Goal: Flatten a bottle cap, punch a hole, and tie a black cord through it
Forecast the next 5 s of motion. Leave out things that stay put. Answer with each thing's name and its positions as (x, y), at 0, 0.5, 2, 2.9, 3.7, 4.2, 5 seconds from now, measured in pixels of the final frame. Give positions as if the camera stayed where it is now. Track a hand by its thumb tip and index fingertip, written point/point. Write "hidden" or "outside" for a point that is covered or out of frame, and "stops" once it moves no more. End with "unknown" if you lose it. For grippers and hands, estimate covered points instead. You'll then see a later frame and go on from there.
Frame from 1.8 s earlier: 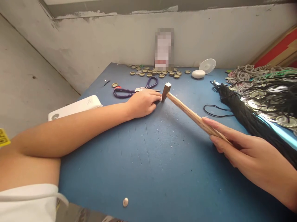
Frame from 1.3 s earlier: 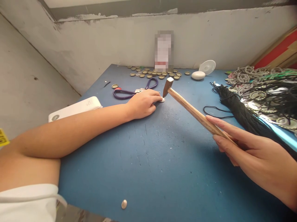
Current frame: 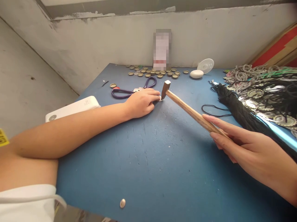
wooden-handled hammer: (191, 112) (203, 92) (196, 100) (203, 96) (201, 95) (201, 95) (199, 97)
right hand: (212, 136)/(203, 120) (221, 130)/(217, 108) (214, 137)/(205, 118) (223, 131)/(223, 108) (219, 130)/(221, 108) unknown

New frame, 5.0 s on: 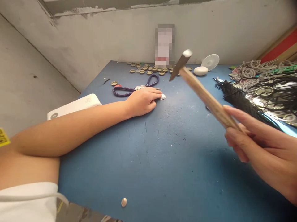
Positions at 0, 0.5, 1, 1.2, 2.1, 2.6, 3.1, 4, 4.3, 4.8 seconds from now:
wooden-handled hammer: (204, 94) (217, 86) (199, 107) (198, 107) (196, 109) (216, 87) (195, 110) (213, 91) (197, 108) (217, 85)
right hand: (222, 132)/(217, 111) (227, 131)/(223, 108) (219, 132)/(213, 114) (218, 131)/(211, 114) (219, 134)/(210, 117) (226, 130)/(223, 108) (219, 135)/(209, 118) (231, 129)/(230, 106) (222, 134)/(213, 115) (227, 129)/(223, 107)

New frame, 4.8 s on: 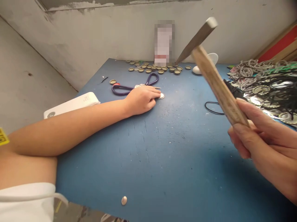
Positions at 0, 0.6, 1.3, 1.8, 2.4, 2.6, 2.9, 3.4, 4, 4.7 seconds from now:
wooden-handled hammer: (215, 84) (198, 103) (194, 107) (192, 110) (193, 109) (193, 109) (193, 110) (192, 111) (196, 107) (211, 86)
right hand: (224, 127)/(220, 105) (219, 130)/(214, 111) (216, 132)/(207, 116) (215, 133)/(206, 115) (215, 131)/(204, 117) (215, 133)/(205, 117) (219, 134)/(210, 114) (213, 134)/(202, 118) (217, 131)/(207, 114) (228, 131)/(224, 106)

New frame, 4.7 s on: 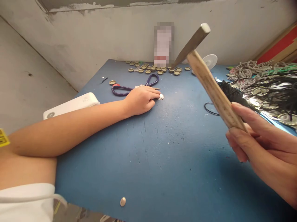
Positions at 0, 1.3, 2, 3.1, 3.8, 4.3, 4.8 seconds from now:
wooden-handled hammer: (211, 87) (222, 82) (192, 111) (223, 83) (195, 109) (194, 110) (192, 111)
right hand: (227, 132)/(224, 108) (234, 127)/(237, 100) (217, 135)/(206, 117) (236, 127)/(237, 101) (217, 135)/(210, 113) unknown

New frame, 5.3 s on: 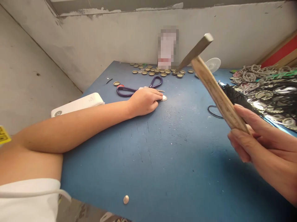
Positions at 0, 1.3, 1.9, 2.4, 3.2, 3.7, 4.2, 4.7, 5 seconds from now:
wooden-handled hammer: (215, 91) (196, 112) (200, 106) (197, 112) (195, 111) (196, 112) (227, 79) (202, 107) (196, 111)
right hand: (224, 133)/(221, 111) (217, 136)/(206, 120) (223, 134)/(215, 116) (220, 135)/(208, 119) (217, 134)/(207, 118) (215, 138)/(206, 121) (234, 132)/(235, 105) (221, 134)/(215, 114) (218, 137)/(207, 119)

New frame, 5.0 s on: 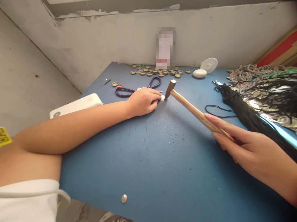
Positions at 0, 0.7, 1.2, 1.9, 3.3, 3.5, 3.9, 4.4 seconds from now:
wooden-handled hammer: (194, 111) (196, 111) (204, 101) hidden (192, 112) (210, 91) (193, 112) (194, 112)
right hand: (215, 136)/(205, 118) (214, 134)/(206, 118) (225, 132)/(220, 111) unknown

